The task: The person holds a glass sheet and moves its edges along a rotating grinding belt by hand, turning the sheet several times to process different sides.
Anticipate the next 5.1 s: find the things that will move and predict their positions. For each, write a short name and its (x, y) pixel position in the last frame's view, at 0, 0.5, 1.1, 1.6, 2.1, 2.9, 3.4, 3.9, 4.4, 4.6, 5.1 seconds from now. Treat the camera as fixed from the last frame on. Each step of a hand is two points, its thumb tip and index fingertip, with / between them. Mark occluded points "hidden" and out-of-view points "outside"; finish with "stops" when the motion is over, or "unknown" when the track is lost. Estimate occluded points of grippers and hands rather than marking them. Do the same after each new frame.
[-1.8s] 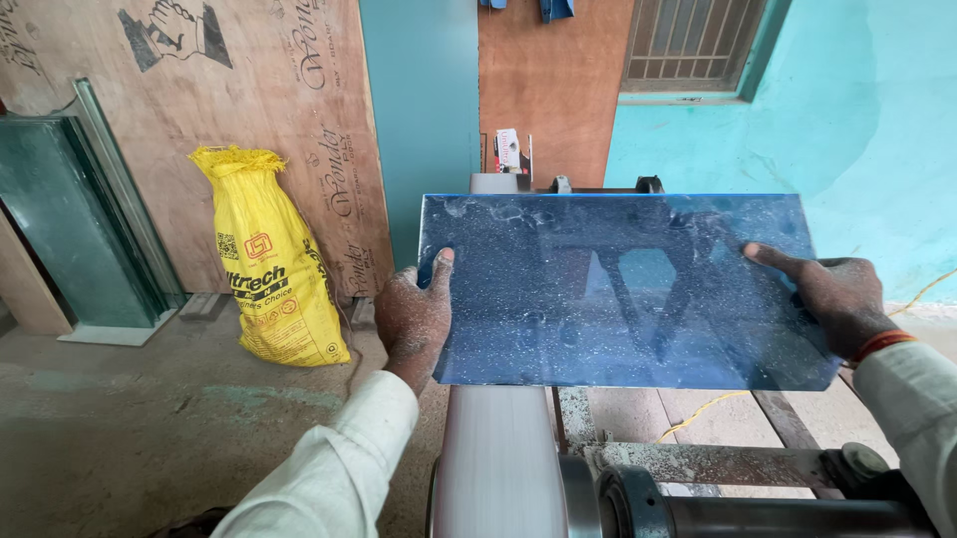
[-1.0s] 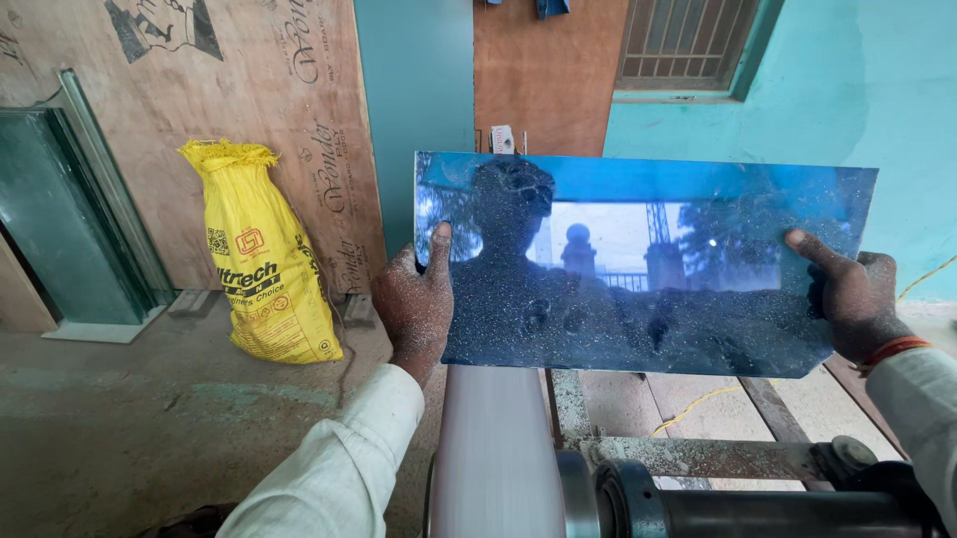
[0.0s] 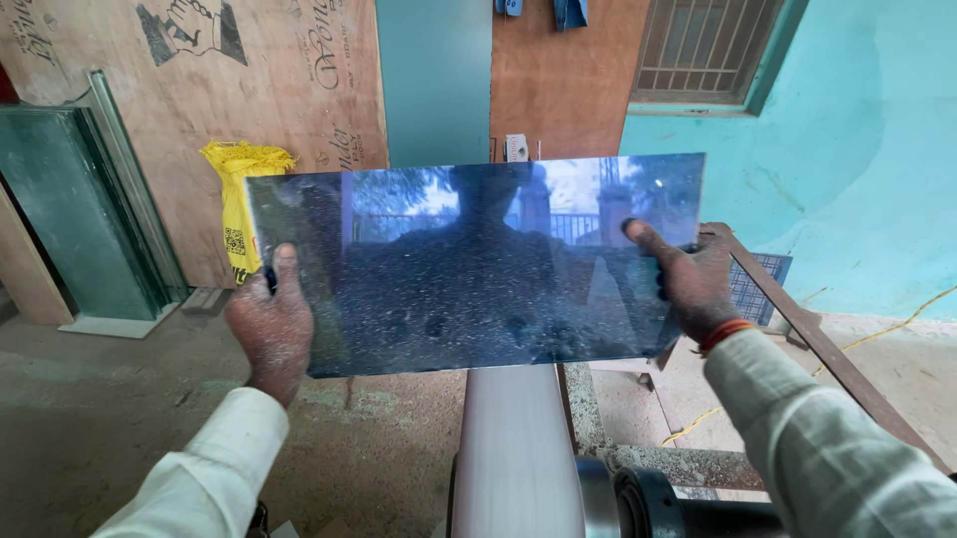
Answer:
blue tinted glass sheet: (481, 265) (380, 276) (383, 292) (507, 295) (631, 299) (701, 235) (597, 139) (569, 180) (565, 202) (569, 208) (562, 231)
left hand: (289, 248)/(293, 285) (175, 262)/(183, 300) (198, 270)/(187, 312) (342, 257)/(322, 293) (452, 251)/(431, 280) (448, 236)/(456, 286) (394, 242)/(446, 263) (386, 252)/(406, 269) (424, 258)/(417, 268) (433, 257)/(425, 265) (440, 257)/(436, 271)
right hand: (632, 231)/(642, 237) (532, 236)/(559, 255) (520, 251)/(545, 270) (637, 268)/(660, 293) (769, 277)/(799, 315) (904, 174)/(919, 210) (668, 166)/(624, 180) (627, 190)/(594, 199) (614, 215)/(623, 227) (613, 218)/(626, 241) (608, 234)/(617, 259)

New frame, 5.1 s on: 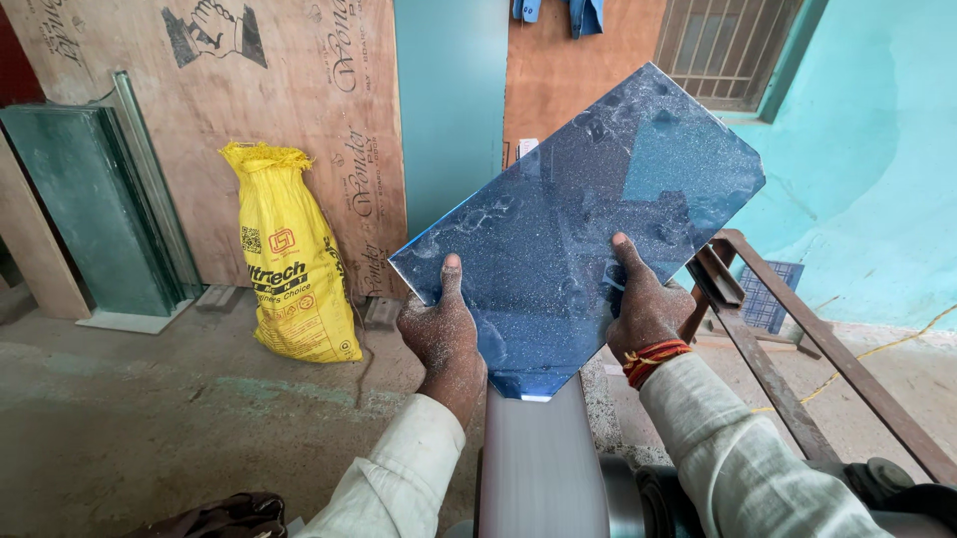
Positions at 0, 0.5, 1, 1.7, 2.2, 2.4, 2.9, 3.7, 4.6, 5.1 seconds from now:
blue tinted glass sheet: (577, 236) (572, 242) (586, 215) (602, 176) (592, 175) (589, 180) (581, 177) (560, 257) (599, 160) (565, 191)
left hand: (455, 260)/(449, 273) (452, 263)/(449, 272) (446, 251)/(451, 286) (423, 252)/(439, 265) (418, 253)/(437, 271) (416, 255)/(434, 269) (414, 258)/(432, 277) (429, 272)/(447, 296) (389, 250)/(428, 257) (409, 270)/(365, 254)
right hand: (623, 239)/(631, 265) (621, 242)/(619, 267) (636, 228)/(633, 270) (630, 204)/(641, 248) (620, 206)/(631, 237) (617, 203)/(665, 252) (607, 204)/(670, 258) (603, 246)/(608, 273) (612, 221)/(603, 216) (598, 207)/(622, 211)

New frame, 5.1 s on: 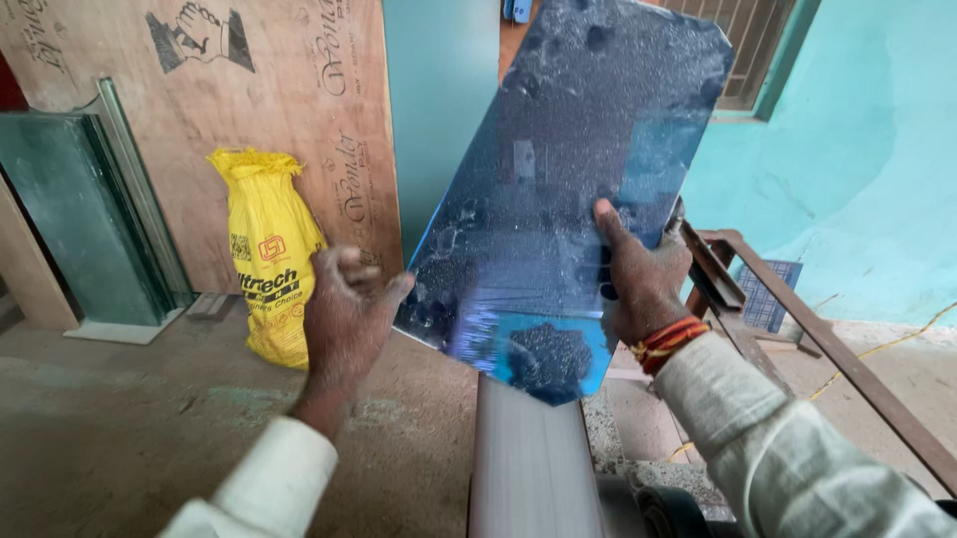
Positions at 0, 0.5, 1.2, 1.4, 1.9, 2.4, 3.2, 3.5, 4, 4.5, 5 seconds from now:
blue tinted glass sheet: (565, 191) (516, 190) (489, 212) (484, 224) (484, 227) (503, 231) (572, 234) (589, 223) (589, 206) (595, 194) (595, 194)
left hand: (406, 273)/(361, 258) (439, 222)/(409, 229) (417, 250)/(394, 263) (411, 258)/(389, 269) (415, 261)/(383, 266) (436, 263)/(402, 266) (502, 264)/(479, 278) (519, 262)/(494, 276) (516, 259)/(492, 267) stops
right hand: (599, 207)/(624, 211) (556, 211)/(571, 225) (531, 224)/(554, 239) (523, 229)/(546, 239) (524, 233)/(550, 249) (543, 235)/(564, 255) (614, 240)/(634, 261) (629, 235)/(650, 244) (632, 223)/(660, 231) stops

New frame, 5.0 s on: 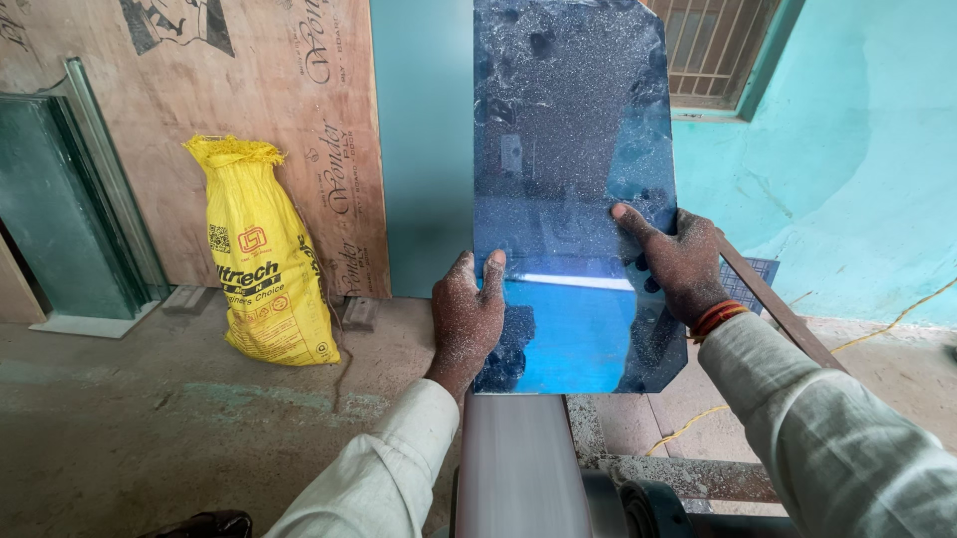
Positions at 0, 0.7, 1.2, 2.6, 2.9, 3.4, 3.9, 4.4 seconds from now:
blue tinted glass sheet: (576, 190) (519, 186) (454, 183) (569, 233) (584, 186) (538, 167) (438, 167) (490, 210)
left hand: (500, 254)/(476, 264) (441, 252)/(431, 261) (375, 258)/(373, 262) (490, 269)/(479, 294) (498, 252)/(482, 270) (447, 246)/(442, 261) (356, 263)/(351, 266) (405, 263)/(389, 270)
right hand: (614, 215)/(639, 235) (564, 211)/(585, 237) (503, 209)/(525, 222) (610, 232)/(637, 249) (628, 214)/(643, 237) (586, 201)/(609, 227) (495, 202)/(517, 211) (540, 224)/(557, 240)

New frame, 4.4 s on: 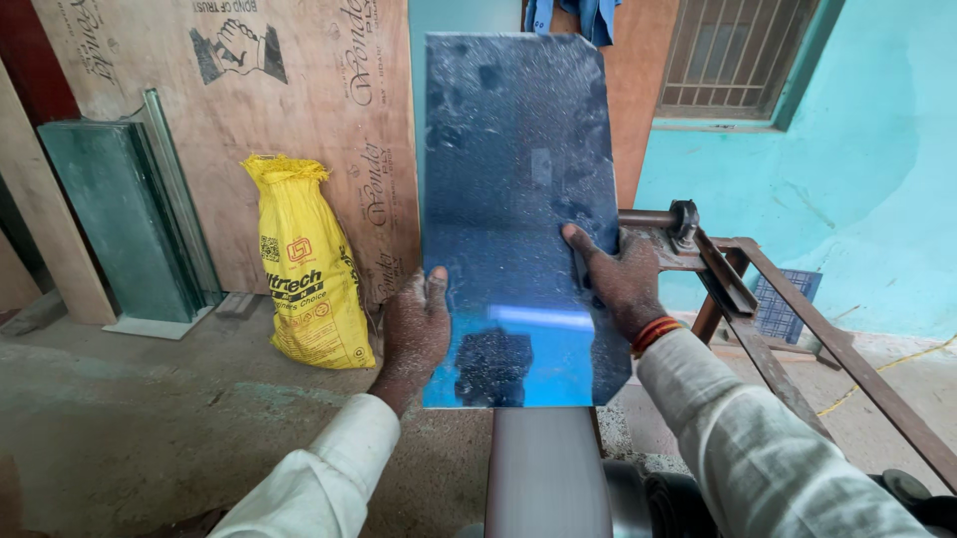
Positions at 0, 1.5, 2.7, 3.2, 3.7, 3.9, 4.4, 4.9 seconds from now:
blue tinted glass sheet: (522, 218) (469, 223) (557, 182) (498, 185) (478, 227) (479, 228) (476, 207) (482, 199)
left hand: (442, 269)/(426, 276) (408, 267)/(374, 267) (477, 192)/(391, 142) (431, 199)/(422, 226) (421, 249)/(388, 256) (430, 257)/(387, 265) (433, 251)/(380, 255) (401, 225)/(399, 253)
right hand: (570, 232)/(586, 247) (516, 235)/(527, 243) (601, 205)/(569, 201) (549, 235)/(561, 266) (510, 276)/(544, 269) (513, 274)/(540, 275) (529, 266)/(541, 279) (541, 258)/(547, 284)

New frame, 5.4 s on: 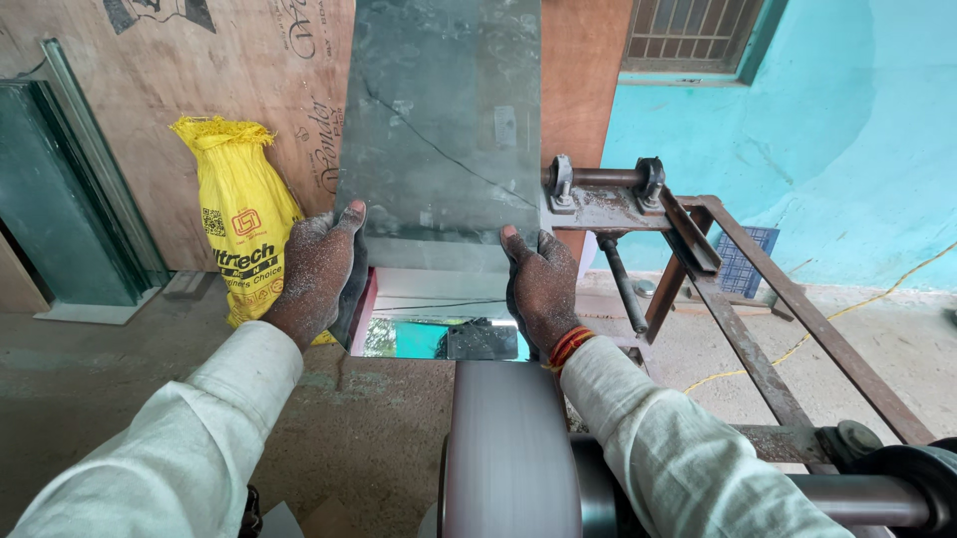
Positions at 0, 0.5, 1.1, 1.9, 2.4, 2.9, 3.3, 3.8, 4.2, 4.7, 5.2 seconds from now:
blue tinted glass sheet: (443, 164) (456, 164) (505, 186) (545, 192) (515, 193) (454, 190) (450, 156) (523, 154) (568, 155) (505, 169) (428, 221)
left hand: (358, 206)/(363, 235) (370, 202)/(376, 228) (425, 215)/(425, 249) (465, 221)/(466, 251) (433, 222)/(432, 256) (367, 223)/(368, 246) (358, 207)/(360, 231) (426, 210)/(430, 243) (468, 204)/(469, 231) (410, 219)/(417, 245) (345, 248)/(349, 268)
right hand: (506, 228)/(512, 245) (524, 227)/(528, 255) (574, 236)/(570, 259) (616, 238)/(615, 266) (583, 240)/(584, 272) (521, 241)/(529, 261) (524, 231)/(534, 263) (592, 230)/(596, 262) (636, 232)/(642, 265) (577, 238)/(583, 274) (499, 247)/(520, 270)

